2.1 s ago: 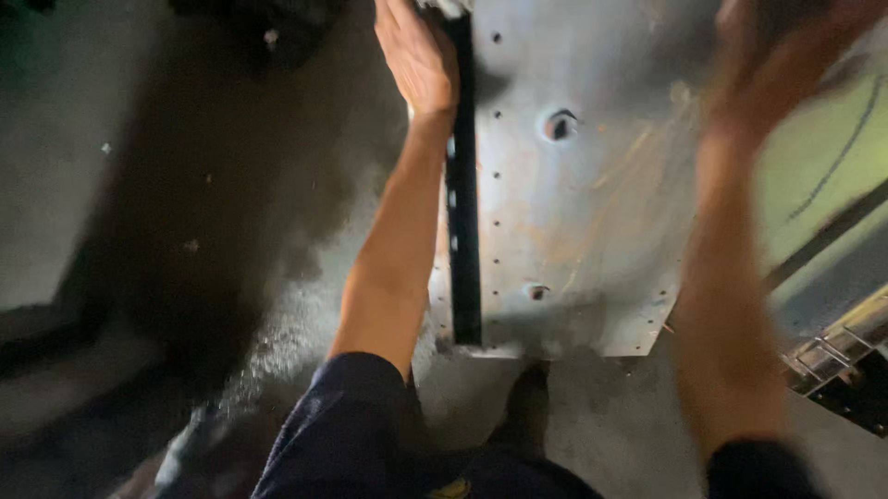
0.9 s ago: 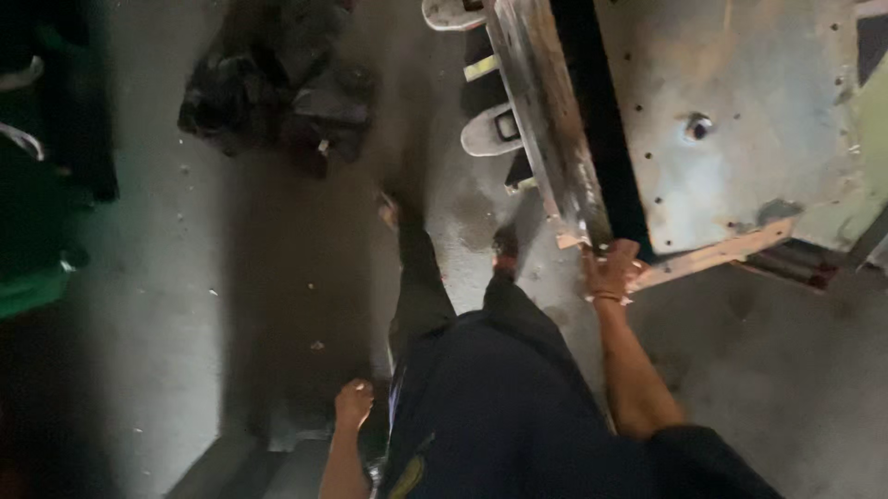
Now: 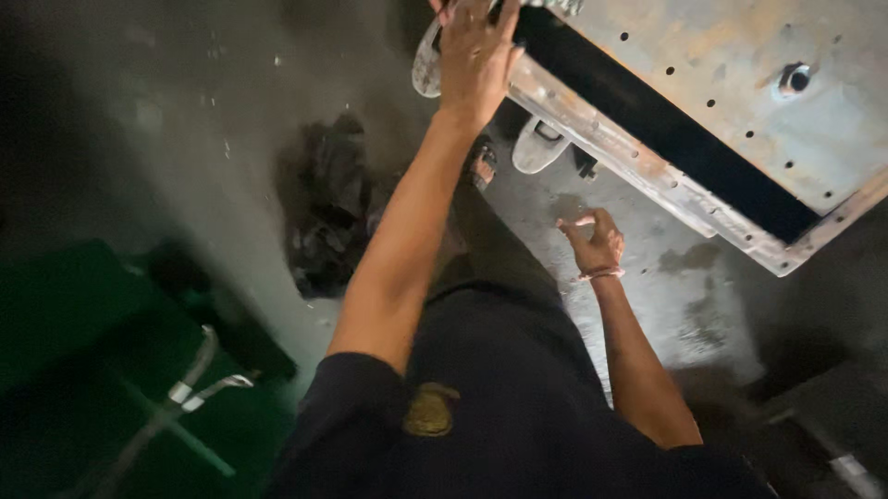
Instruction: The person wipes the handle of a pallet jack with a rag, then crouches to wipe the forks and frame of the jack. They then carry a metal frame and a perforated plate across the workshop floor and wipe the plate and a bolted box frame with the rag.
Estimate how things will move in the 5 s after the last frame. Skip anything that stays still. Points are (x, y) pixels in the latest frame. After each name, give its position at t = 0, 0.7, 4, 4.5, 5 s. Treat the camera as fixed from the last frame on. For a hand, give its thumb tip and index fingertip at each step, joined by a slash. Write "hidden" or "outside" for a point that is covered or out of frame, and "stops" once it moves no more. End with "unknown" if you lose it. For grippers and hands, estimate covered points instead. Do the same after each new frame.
grey-white rag: (555, 7) outside (351, 42) (365, 65) (372, 4)
steel tank with grey perforated cover plate: (721, 97) (721, 97) (594, 146) (630, 134) (594, 186)
left hand: (512, 49)/(510, 1) (433, 32)/(443, 10) (370, 51)/(364, 55) (381, 75)/(376, 99) (393, 15)/(396, 20)
right hand: (560, 223)/(582, 223) (514, 296)/(521, 309) (737, 334)/(728, 327) (767, 339)/(753, 335) (721, 354)/(709, 350)

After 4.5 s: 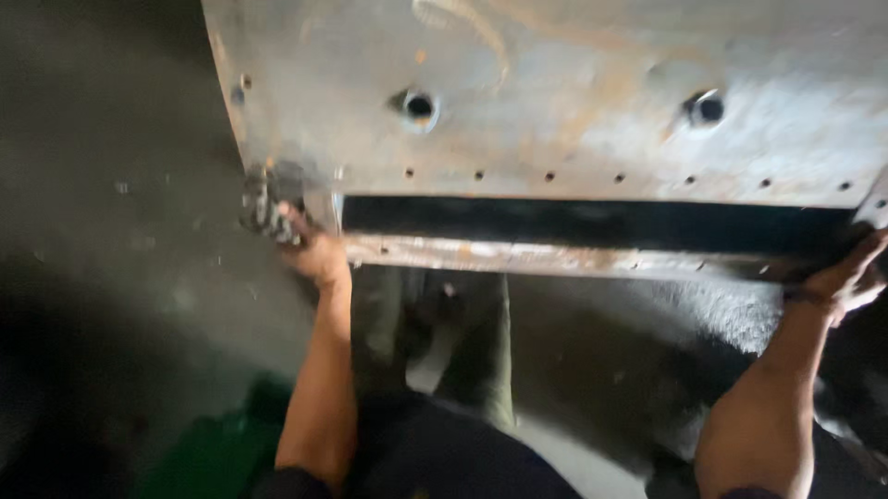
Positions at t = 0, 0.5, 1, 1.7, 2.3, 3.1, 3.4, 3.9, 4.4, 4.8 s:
grey-white rag: (266, 211) (236, 155) (278, 197) (206, 237) (63, 7) outside hidden hidden outside outside
steel tank with grey perforated cover plate: (555, 118) (553, 186) (561, 132) (503, 83) stops
left hand: (286, 208)/(303, 221) (262, 152)/(277, 143) (306, 191)/(312, 193) (208, 240)/(207, 253) (65, 1)/(41, 36) outside unknown
right hand: (879, 228)/(859, 224) (825, 270)/(810, 263) (829, 254)/(808, 271) (354, 103)/(423, 92) (323, 135)/(416, 129) outside outside outside outside (100, 102)/(105, 119)

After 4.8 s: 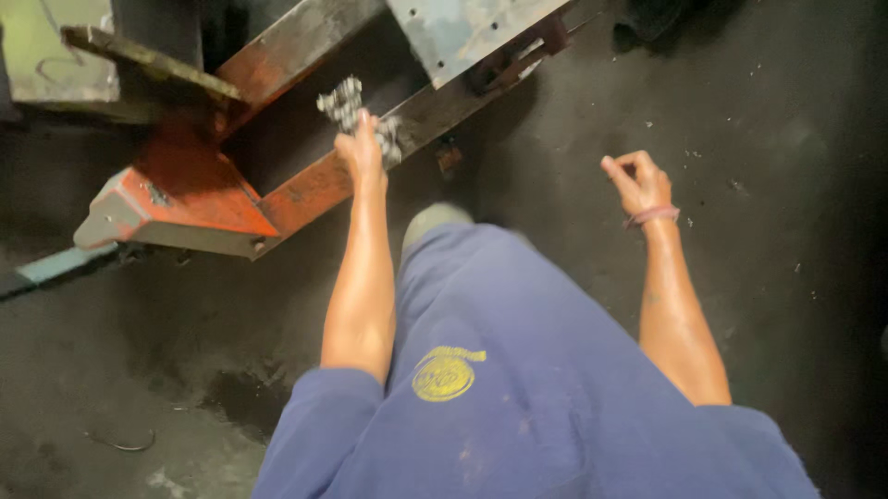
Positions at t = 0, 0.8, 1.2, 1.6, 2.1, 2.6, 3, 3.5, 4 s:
grey-white rag: (352, 114) (338, 64) (329, 92) (347, 103) (378, 132) (415, 83) (352, 64) (364, 96) (383, 93)
steel tank with grey perforated cover plate: (479, 30) outside outside outside outside outside (481, 8) (481, 0) outside
left hand: (364, 102)/(370, 110) (354, 28)/(353, 65) (354, 65)/(347, 94) (370, 86)/(366, 100) (398, 119)/(393, 134) (454, 77)/(432, 75) (387, 73)/(375, 67) (406, 90)/(386, 87) (411, 82)/(404, 99)
right hand: (607, 160)/(619, 166) outside outside outside outside outside outside/(614, 23) outside/(626, 16) outside/(641, 8)

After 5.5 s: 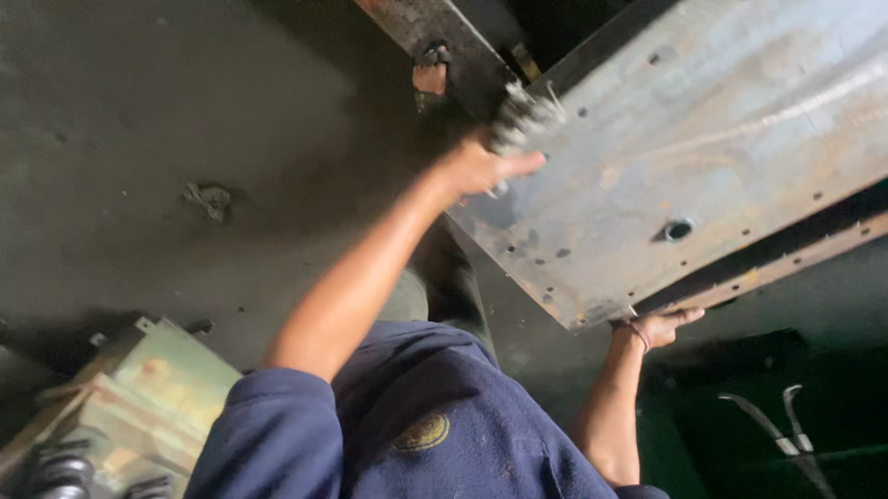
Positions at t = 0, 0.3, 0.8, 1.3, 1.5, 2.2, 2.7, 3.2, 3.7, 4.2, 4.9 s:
grey-white rag: (522, 119) (492, 95) (440, 108) (506, 153) (530, 146) (94, 149) outside outside hidden hidden hidden
steel tank with grey perforated cover plate: (694, 159) (670, 175) (608, 148) (678, 166) (689, 146) (706, 142) (706, 142) (706, 142) hidden hidden hidden
left hand: (541, 163)/(533, 140) (503, 137)/(503, 139) (475, 151)/(464, 119) (523, 182)/(506, 174) (533, 175)/(510, 153) (109, 155)/(100, 175) outside outside unknown
right hand: (703, 305)/(665, 293) (674, 299)/(627, 299) (619, 309)/(575, 318) (698, 317)/(654, 314) (704, 288)/(696, 316) (292, 148)/(328, 143) outside outside outside unknown

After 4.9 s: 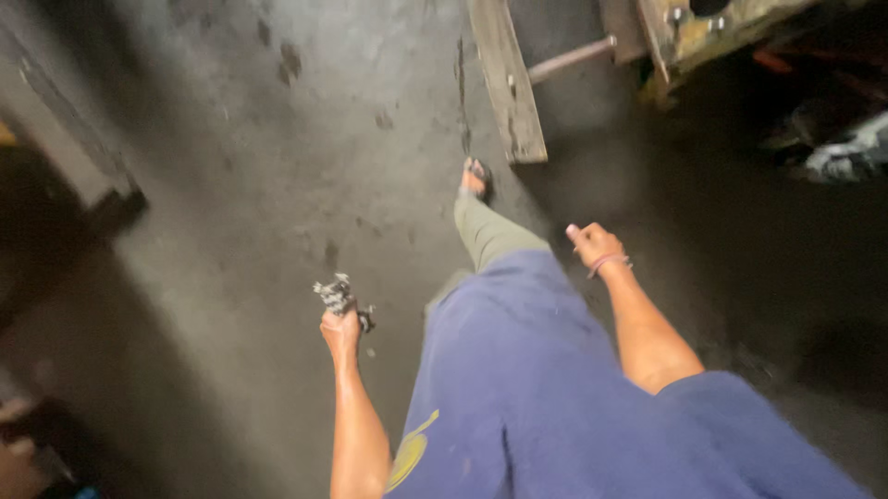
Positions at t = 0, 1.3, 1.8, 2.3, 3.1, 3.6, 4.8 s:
grey-white rag: (340, 298) hidden (378, 91) outside outside outside outside
perforated plate with cylinder on two pipes: (548, 69) (456, 114) (418, 109) (444, 106) stops
yellow-green studded tank with orange flange: (735, 25) (735, 25) (735, 25) (735, 25) (735, 25) (654, 4) outside
right hand: (567, 227)/(579, 240) (451, 169)/(478, 188) (386, 189)/(411, 203) (244, 99)/(254, 124) (442, 15)/(437, 27) (580, 68)/(556, 76) outside

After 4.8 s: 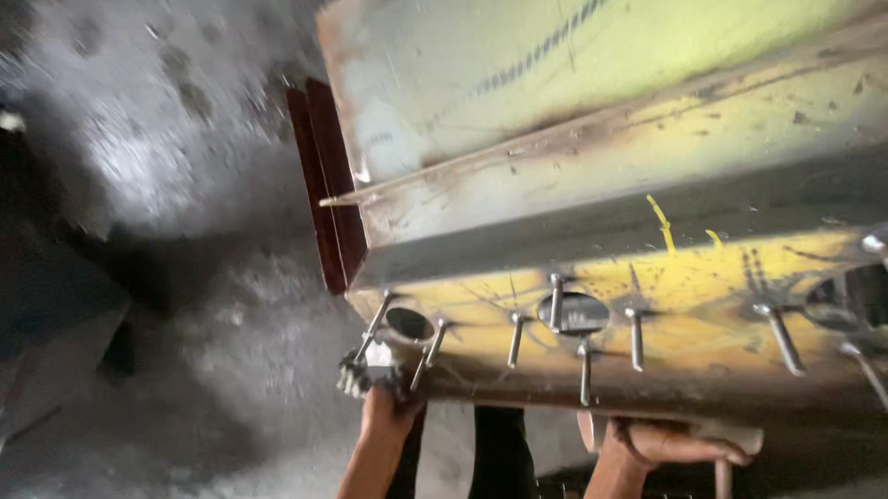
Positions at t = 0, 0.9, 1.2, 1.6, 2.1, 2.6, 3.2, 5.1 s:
grey-white rag: (372, 374) (125, 275) (173, 232) (162, 245) (132, 182) (66, 51) (60, 37) outside
yellow-green studded tank with orange flange: (610, 208) outside outside outside (565, 11) outside outside outside
left hand: (384, 377)/(398, 366) (160, 264)/(157, 236) (186, 207)/(194, 197) (161, 216)/(193, 212) (139, 161)/(161, 155) (91, 35)/(143, 45) (83, 10)/(124, 23) outside
right hand: (747, 448)/(747, 345) outside outside outside outside outside outside unknown

